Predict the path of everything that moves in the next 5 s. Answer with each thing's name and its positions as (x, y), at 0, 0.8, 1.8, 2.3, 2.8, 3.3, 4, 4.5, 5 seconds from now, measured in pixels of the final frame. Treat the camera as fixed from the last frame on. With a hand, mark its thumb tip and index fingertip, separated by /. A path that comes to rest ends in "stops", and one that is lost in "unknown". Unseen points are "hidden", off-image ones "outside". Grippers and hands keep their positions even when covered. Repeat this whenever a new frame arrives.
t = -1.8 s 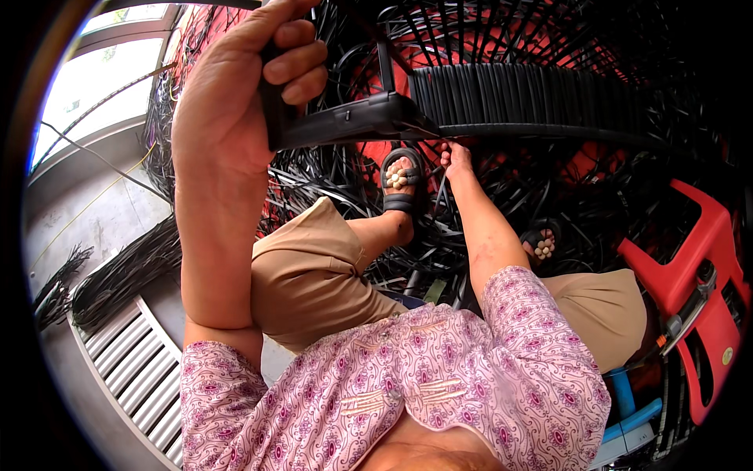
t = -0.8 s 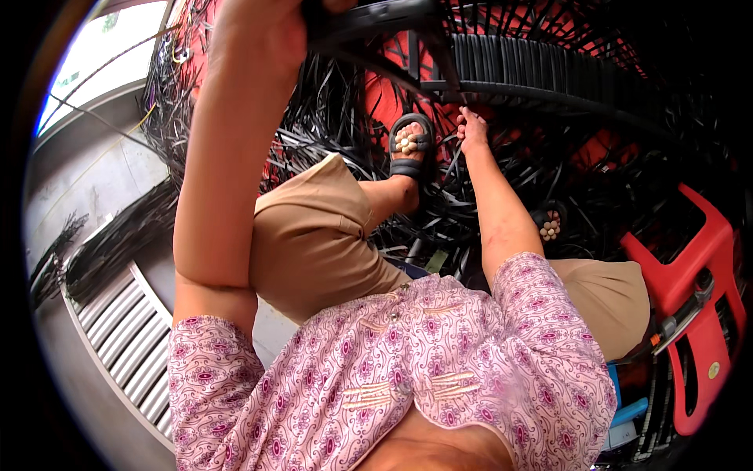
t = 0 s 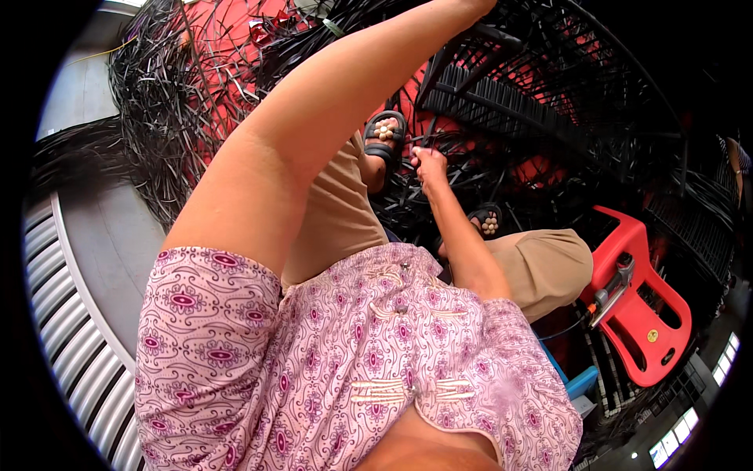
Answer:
black metal wicker furniture frame: (547, 82) (559, 73) (557, 104) (585, 82) (594, 96) (595, 91) (592, 93) (590, 95) (574, 96)
black plastic rattan strip: (426, 139) (424, 157) (491, 213) (520, 84) outside outside outside (508, 11) (487, 42)
left hand: outside outside outside/(495, 4) outside/(484, 11) outside/(478, 15) (483, 0)/(470, 13) (487, 14)/(489, 17) (491, 5)/(484, 15) outside/(468, 8)
right hand: (416, 150)/(413, 152) (415, 179)/(411, 183) (466, 174)/(465, 166) (498, 77)/(497, 74) (548, 7)/(521, 20) outside outside outside/(533, 5) (487, 9)/(488, 17)

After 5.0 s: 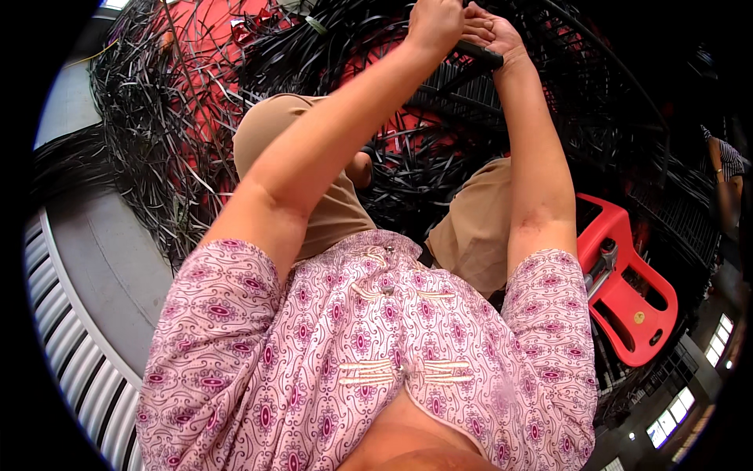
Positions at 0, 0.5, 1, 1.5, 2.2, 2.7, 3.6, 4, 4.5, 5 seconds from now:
black metal wicker furniture frame: (559, 88) (565, 76) (561, 78) (568, 85) (572, 87) (571, 87) (573, 96) (562, 96) (553, 89) (559, 90)
black plastic rattan strip: (469, 37) (451, 62) (451, 66) (459, 60) (453, 59) (457, 61) (499, 68) (515, 39) (511, 94) (560, 44)
left hand: outside/(449, 3) (460, 71)/(464, 51) (461, 58)/(470, 57) (466, 57)/(472, 61) (459, 59)/(454, 65) (463, 66)/(457, 78) (492, 67)/(494, 51) (489, 55)/(480, 88) (491, 102)/(484, 105) (538, 43)/(513, 76)
right hand: (465, 1)/(468, 10) (436, 11)/(440, 16) (429, 54)/(426, 60) (460, 33)/(462, 41) (469, 58)/(468, 42) (473, 58)/(471, 41) (470, 58)/(470, 43) (472, 60)/(472, 40) (466, 76)/(465, 36) (469, 76)/(465, 48)

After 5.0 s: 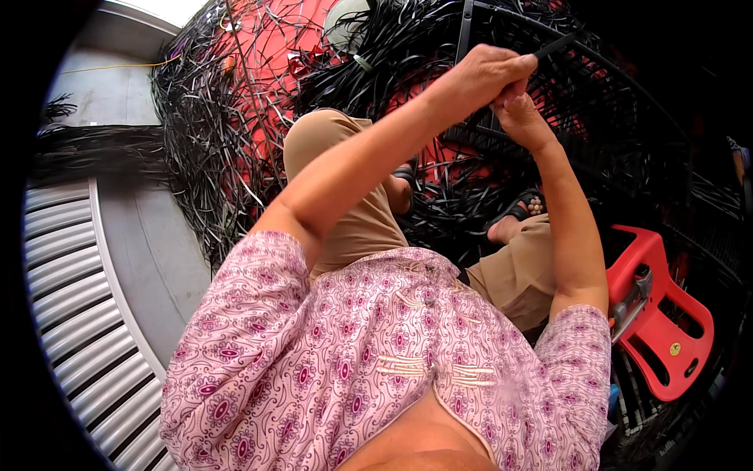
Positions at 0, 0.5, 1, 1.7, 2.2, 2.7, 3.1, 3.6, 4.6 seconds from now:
black metal wicker furniture frame: (571, 106) (567, 106) (565, 94) (573, 101) (568, 106) (555, 95) (561, 100) (576, 102) (582, 113)
black plastic rattan strip: (547, 51) (491, 57) (491, 60) (483, 91) (487, 58) (468, 57) (464, 78) (480, 82) (502, 46)
left hand: (529, 53)/(514, 88) (502, 40)/(488, 36) (503, 43)/(489, 36) (485, 101)/(481, 111) (487, 58)/(479, 49) (483, 34)/(472, 29) (457, 92)/(458, 84) (473, 99)/(480, 95) (505, 60)/(501, 56)
right hand: (490, 102)/(483, 78) (481, 85)/(492, 68) (484, 81)/(489, 67) (483, 96)/(478, 81) (475, 86)/(485, 72) (477, 82)/(481, 68) (479, 86)/(476, 74) (481, 86)/(472, 73) (536, 70)/(502, 83)

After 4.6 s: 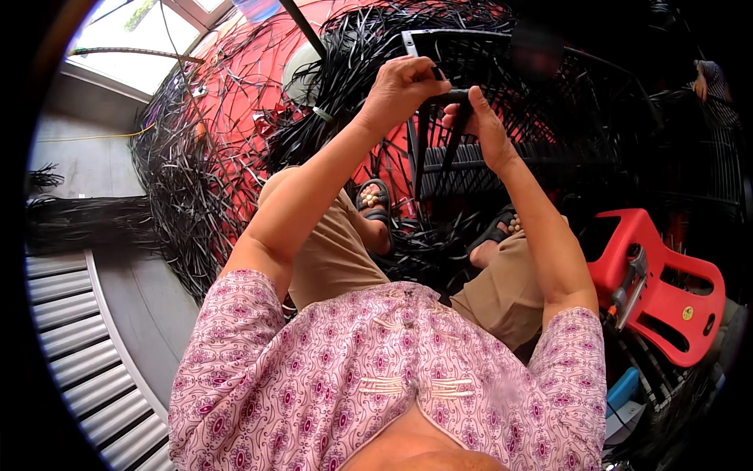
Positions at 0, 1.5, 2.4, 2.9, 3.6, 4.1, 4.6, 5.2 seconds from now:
black metal wicker furniture frame: (529, 118) (536, 123) (500, 90) (507, 83) stops
black plastic rattan strip: (439, 74) hidden (433, 47) stops
gray and red pneumatic staple gun: (627, 286) (639, 265) (491, 129) (487, 118) (491, 117) (492, 118) (491, 117) (486, 119)
left hand: (444, 87)/(440, 83) (429, 62)/(426, 64) (442, 59)/(440, 61) stops
right hand: (477, 88)/(449, 109) (624, 283)/(644, 279) (499, 171)/(505, 153) (478, 157)/(492, 145) (476, 155)/(490, 146) (476, 158)/(489, 148) (478, 153)/(488, 148) (473, 152)/(489, 138)

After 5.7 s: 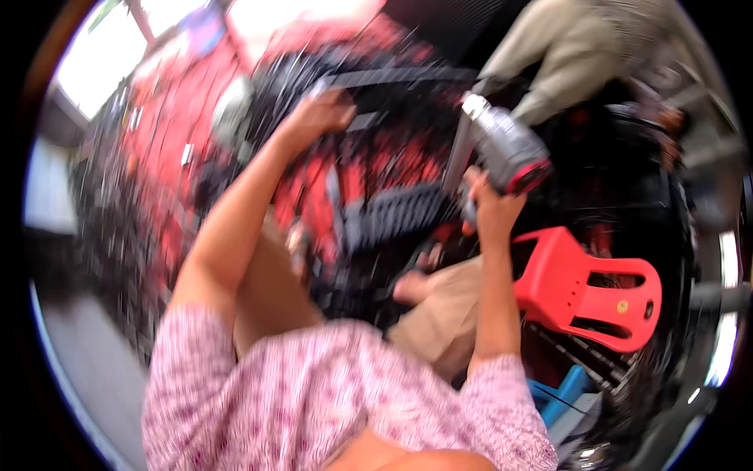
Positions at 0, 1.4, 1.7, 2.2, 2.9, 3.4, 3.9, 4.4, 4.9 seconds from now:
black metal wicker furniture frame: (406, 147) (459, 181) (456, 187) (464, 195) (468, 208) (468, 202) (450, 211) (444, 200) (435, 196)
gray and red pneumatic staple gun: (504, 147) (563, 292) stops
pink-handled snips: hidden outside outside outside outside (488, 369) (441, 383) (429, 204) (400, 187)
left hand: (345, 122)/(346, 116) (342, 139)/(338, 133) (350, 145)/(341, 138) (361, 172)/(353, 160) (371, 197)/(361, 184) (365, 191)/(362, 182) (373, 187)/(369, 173) (371, 183)/(373, 180) (371, 174)/(372, 168)
right hand: (470, 177)/(482, 167) (572, 351)/(588, 350) (579, 417)/(590, 419) outside outside (481, 385)/(495, 376) (430, 391)/(446, 357) (426, 223)/(440, 186) (409, 189)/(412, 166)

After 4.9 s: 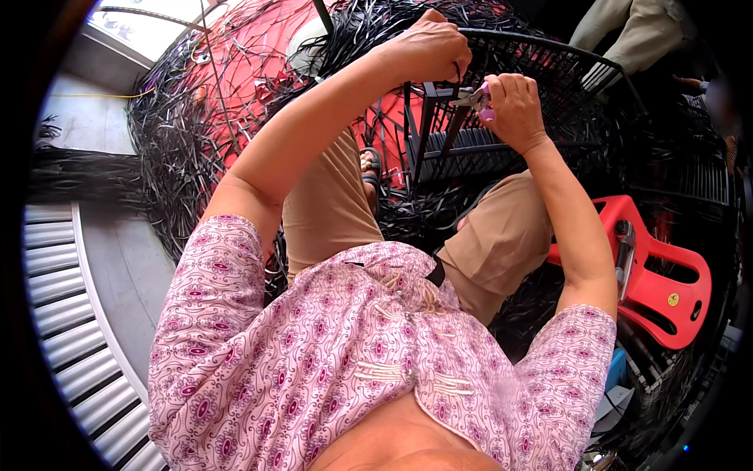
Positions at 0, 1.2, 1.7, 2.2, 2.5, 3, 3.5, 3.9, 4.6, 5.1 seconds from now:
black metal wicker furniture frame: (512, 106) (500, 100) (492, 87) (488, 103) (515, 109) (505, 109) (510, 134) (489, 117) (439, 82) (434, 86)
black plastic rattan strip: (458, 74) (453, 53) (432, 17) hidden hidden hidden hidden hidden hidden hidden
pink-handled snips: (478, 100) (472, 74) (471, 55) (590, 138) (615, 403) (570, 441) (528, 467) hidden hidden hidden
left hand: (451, 79)/(452, 74) (447, 53)/(448, 50) (440, 15)/(439, 17) (424, 64)/(439, 61) (436, 70)/(434, 68) (431, 90)/(445, 79) (457, 103)/(461, 95) (456, 103)/(468, 91) (305, 95)/(306, 97) (335, 71)/(334, 71)
right hand: (487, 103)/(490, 79) (480, 73)/(486, 56) (475, 63)/(485, 49) (567, 128)/(598, 132) (619, 377)/(625, 402) (547, 456)/outside (613, 390)/(621, 407) (492, 123)/(512, 103) (437, 118)/(447, 117) (444, 123)/(453, 126)

